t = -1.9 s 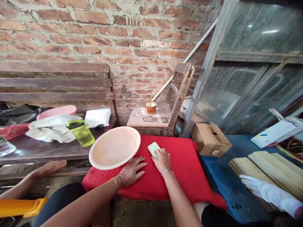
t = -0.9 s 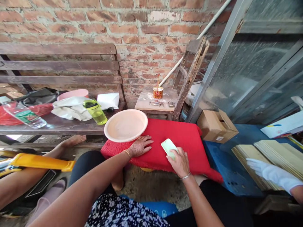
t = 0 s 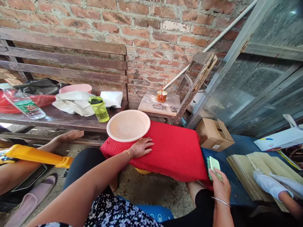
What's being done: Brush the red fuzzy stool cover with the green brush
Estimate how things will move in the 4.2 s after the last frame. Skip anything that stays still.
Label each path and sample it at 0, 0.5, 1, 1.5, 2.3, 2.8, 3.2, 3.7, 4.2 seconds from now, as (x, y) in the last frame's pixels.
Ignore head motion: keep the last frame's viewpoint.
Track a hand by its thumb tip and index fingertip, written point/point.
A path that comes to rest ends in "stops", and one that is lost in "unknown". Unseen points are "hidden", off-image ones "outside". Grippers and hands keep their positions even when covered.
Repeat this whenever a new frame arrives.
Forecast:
light green scrub brush: (214, 168) (213, 171) (215, 170) (207, 162) (218, 164) (197, 156) (190, 156) (153, 139) (176, 146)
left hand: (151, 150)/(154, 144) (151, 149)/(154, 144) (151, 149)/(154, 144) (150, 149)/(153, 144) (150, 150)/(153, 145) (142, 158)/(145, 151) (132, 155)/(131, 153) (134, 151)/(133, 153) (133, 151)/(134, 152)
right hand: (209, 168)/(213, 169) (209, 170)/(212, 171) (211, 170)/(213, 172) (201, 162)/(204, 163) (214, 163)/(218, 164) (195, 159)/(197, 158) (189, 161)/(192, 159) (148, 139)/(152, 143) (169, 146)/(174, 150)

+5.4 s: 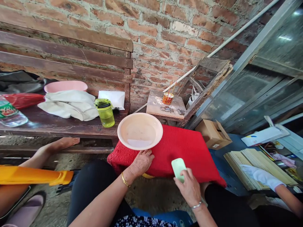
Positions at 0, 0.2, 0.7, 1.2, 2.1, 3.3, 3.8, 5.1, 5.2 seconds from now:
light green scrub brush: (179, 169) (212, 176) (155, 166) (215, 176) (207, 159) (168, 150) (211, 155) (184, 144) (167, 145)
left hand: (151, 159)/(152, 159) (151, 158)/(152, 160) (148, 157)/(151, 156) (150, 159)/(154, 159) (151, 173)/(155, 154) stops
right hand: (177, 177)/(180, 176) (207, 181)/(211, 183) (154, 177)/(154, 171) (212, 175)/(213, 176) (203, 162)/(205, 160) (169, 157)/(167, 153) (207, 156)/(209, 156) (183, 149)/(184, 147) (166, 151)/(166, 147)

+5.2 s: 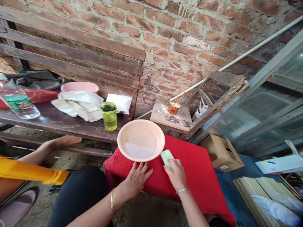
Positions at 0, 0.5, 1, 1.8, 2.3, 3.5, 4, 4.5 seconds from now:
light green scrub brush: (168, 159) (217, 171) (168, 151) (193, 149) (170, 138) (204, 158) (172, 153) hidden
left hand: (145, 189)/(152, 170) (146, 186)/(153, 170) (146, 187)/(153, 170) (146, 184)/(153, 170) (141, 189)/(153, 172) (146, 185)/(154, 173) (145, 192)/(158, 174) (146, 189)/(157, 171)
right hand: (166, 165)/(167, 161) (213, 172)/(218, 173) (167, 156)/(167, 152) (191, 152)/(194, 151) (169, 143)/(169, 140) (199, 158)/(203, 157) (171, 159)/(172, 155) unknown

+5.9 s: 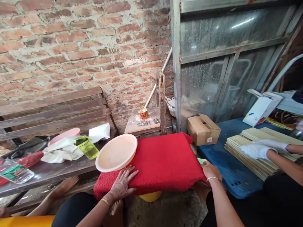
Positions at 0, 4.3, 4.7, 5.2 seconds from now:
light green scrub brush: (203, 163) (130, 176) (157, 175) (161, 169)
left hand: (132, 189)/(137, 171) (135, 184)/(130, 174) (157, 184)/(151, 171) (163, 179)/(156, 166)

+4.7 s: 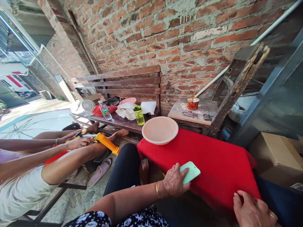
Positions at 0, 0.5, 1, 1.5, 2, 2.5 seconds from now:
light green scrub brush: (189, 172) (195, 171) (190, 154) (185, 146) (183, 140) (186, 135)
left hand: (186, 181)/(184, 165) (195, 182)/(191, 164) (194, 164)/(187, 151) (190, 152)/(184, 142) (189, 145)/(182, 137) (193, 141)/(186, 134)

